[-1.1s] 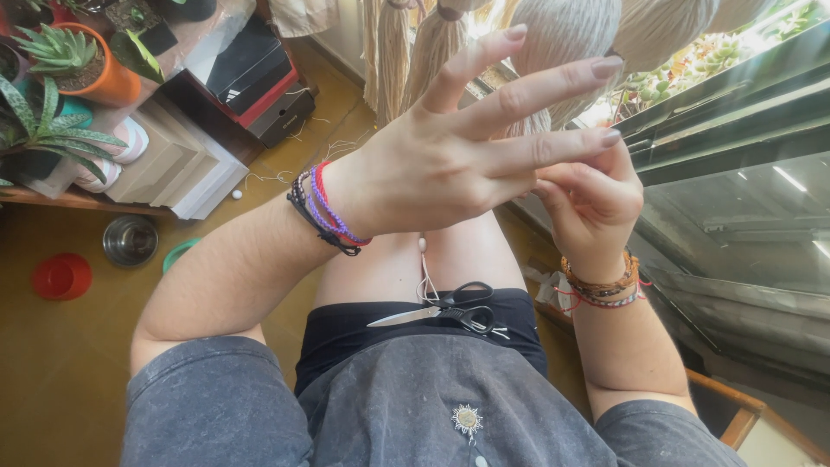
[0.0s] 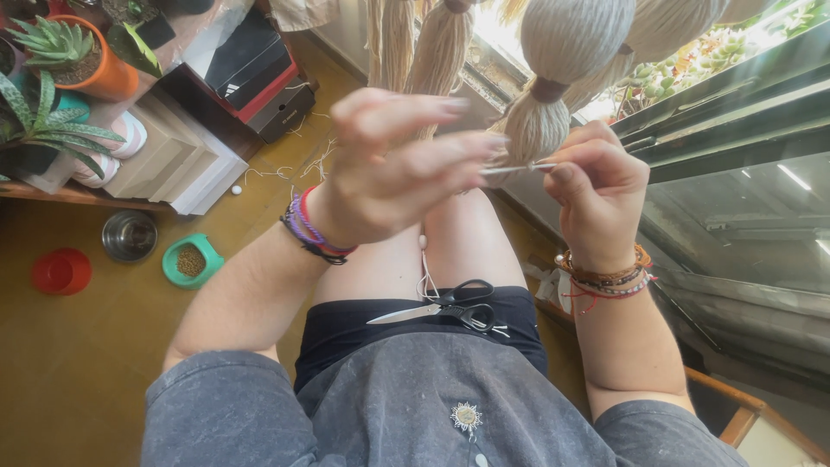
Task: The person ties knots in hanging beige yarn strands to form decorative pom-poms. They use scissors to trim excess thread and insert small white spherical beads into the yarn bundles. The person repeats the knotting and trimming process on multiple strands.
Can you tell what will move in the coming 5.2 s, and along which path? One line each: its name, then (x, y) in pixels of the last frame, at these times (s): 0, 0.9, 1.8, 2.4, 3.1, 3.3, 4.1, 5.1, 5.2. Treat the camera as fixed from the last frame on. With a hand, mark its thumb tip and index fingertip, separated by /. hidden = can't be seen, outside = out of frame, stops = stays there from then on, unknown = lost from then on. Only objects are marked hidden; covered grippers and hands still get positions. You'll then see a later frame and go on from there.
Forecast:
black-handled scissors: (441, 309) (441, 309) (441, 309) (441, 309) (444, 309) (446, 310) (583, 211) (529, 142) (522, 138)
beige yarn bundle: (536, 127) (475, 16) (451, 44) (460, 57) (476, 43) (489, 52) (535, 99) (508, 70) (500, 68)
short piece of cream thread: (516, 167) hidden (451, 86) (450, 96) (431, 88) (436, 90) (486, 141) (484, 152) (482, 146)
left hand: (483, 172)/(493, 145) (443, 18)/(464, 14) (406, 71)/(419, 88) (420, 94)/(435, 97) (410, 87)/(419, 99) (414, 95)/(418, 106) (466, 144)/(467, 163) (473, 164)/(486, 166) (476, 161)/(486, 169)
right hand: (553, 161)/(548, 165) (609, 105)/(622, 150) (482, 103)/(484, 110) (480, 136)/(485, 146) (487, 322)/(453, 286) (482, 318)/(464, 291) (608, 259)/(557, 217) (558, 205)/(522, 159) (550, 201)/(515, 155)

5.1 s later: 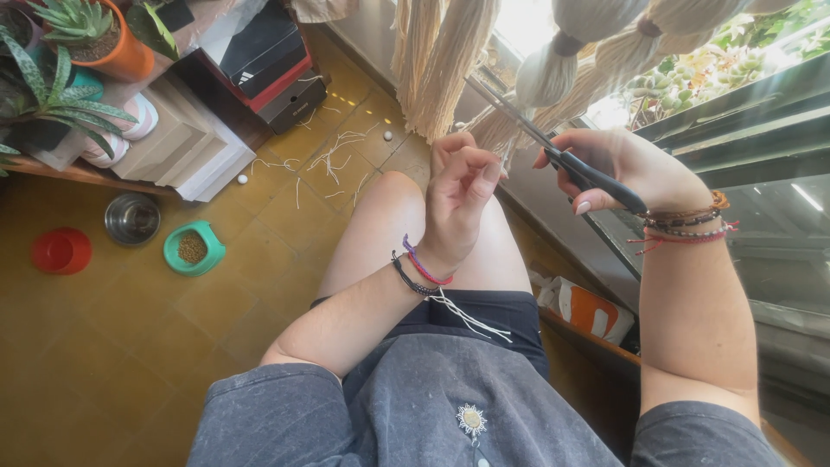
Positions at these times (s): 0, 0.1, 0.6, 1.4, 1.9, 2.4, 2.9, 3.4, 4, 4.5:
black-handled scissors: (551, 150) (544, 146) (523, 143) (526, 155) (448, 305) (441, 320) (435, 315) stops
small white bead: (428, 242) (428, 242) (428, 242) (428, 242) (428, 242) (435, 244) (440, 245) (478, 228) (506, 152) (534, 150)
beige yarn bundle: (543, 78) (536, 75) (510, 77) (513, 79) (493, 80) stops
beige yarn bundle: (456, 58) (456, 58) (456, 58) (456, 58) (456, 58) (456, 58) (456, 58) (456, 58) (448, 21) (481, 9)
short piece of cream thread: (503, 158) (501, 151) (478, 155) (475, 174) (328, 174) hidden hidden hidden hidden hidden
left hand: (492, 169)/(503, 172) (495, 167)/(504, 175) (468, 162)/(466, 179) (468, 177)/(466, 195) (341, 175)/(329, 180) (432, 242)/(430, 228) (436, 252)/(434, 237) (442, 163)/(434, 114) outside outside
right hand: (573, 215)/(539, 167) (565, 210)/(532, 163) (547, 207)/(518, 156) (536, 215)/(524, 168) (482, 334)/(458, 296) (478, 334)/(453, 322) (457, 265)/(458, 250) (472, 232)/(472, 206) (508, 161)/(503, 129) (531, 154)/(525, 144)

